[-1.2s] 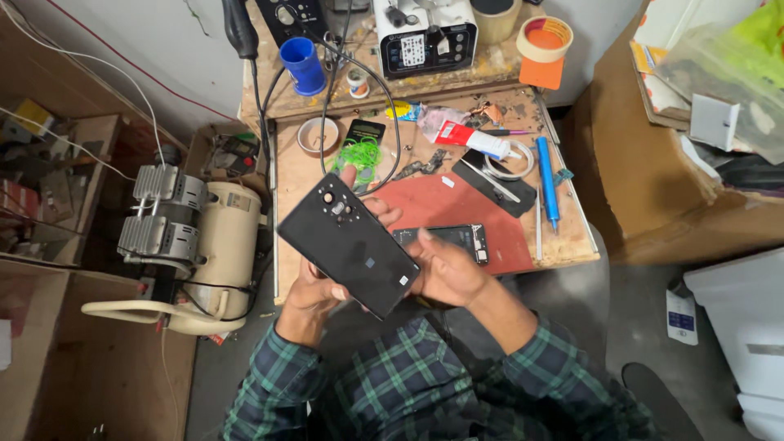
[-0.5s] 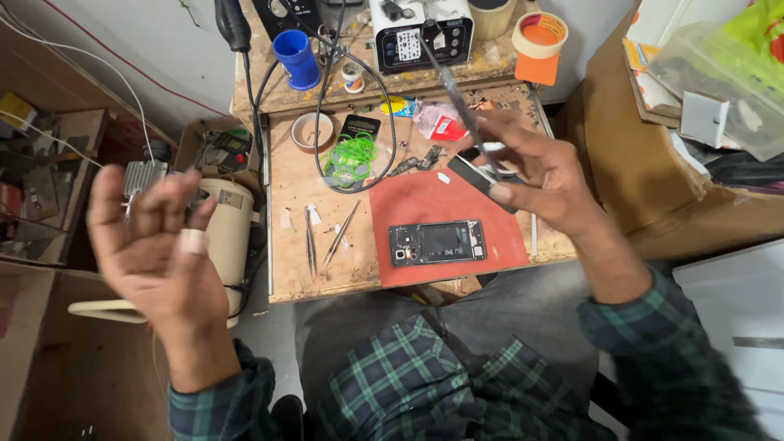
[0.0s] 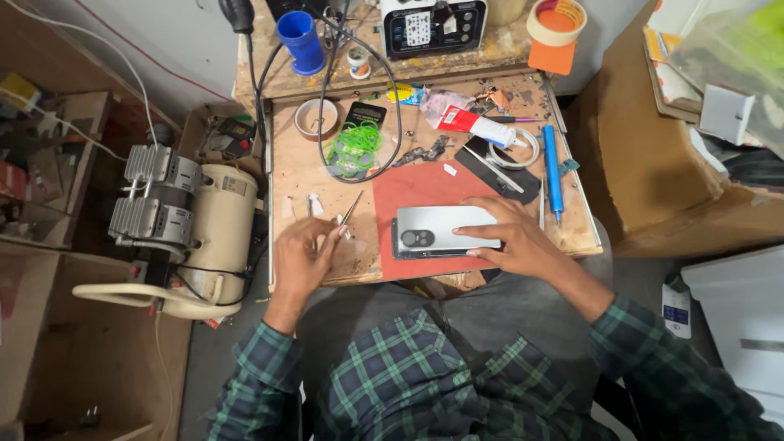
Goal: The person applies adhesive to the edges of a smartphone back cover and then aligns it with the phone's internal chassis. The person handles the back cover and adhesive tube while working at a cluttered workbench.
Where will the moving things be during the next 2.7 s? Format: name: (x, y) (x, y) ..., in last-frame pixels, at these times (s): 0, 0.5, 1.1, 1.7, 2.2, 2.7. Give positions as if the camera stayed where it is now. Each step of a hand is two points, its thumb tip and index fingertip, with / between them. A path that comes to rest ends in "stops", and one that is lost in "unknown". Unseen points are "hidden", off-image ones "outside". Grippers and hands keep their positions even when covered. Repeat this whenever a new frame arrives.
left hand: (344, 230)/(333, 222) (387, 265)/(374, 204) (397, 264)/(388, 206) (397, 264)/(398, 215) (398, 264)/(399, 216) (398, 265)/(404, 219)
right hand: (479, 256)/(457, 233) (472, 258)/(453, 238) (468, 262)/(448, 243) stops

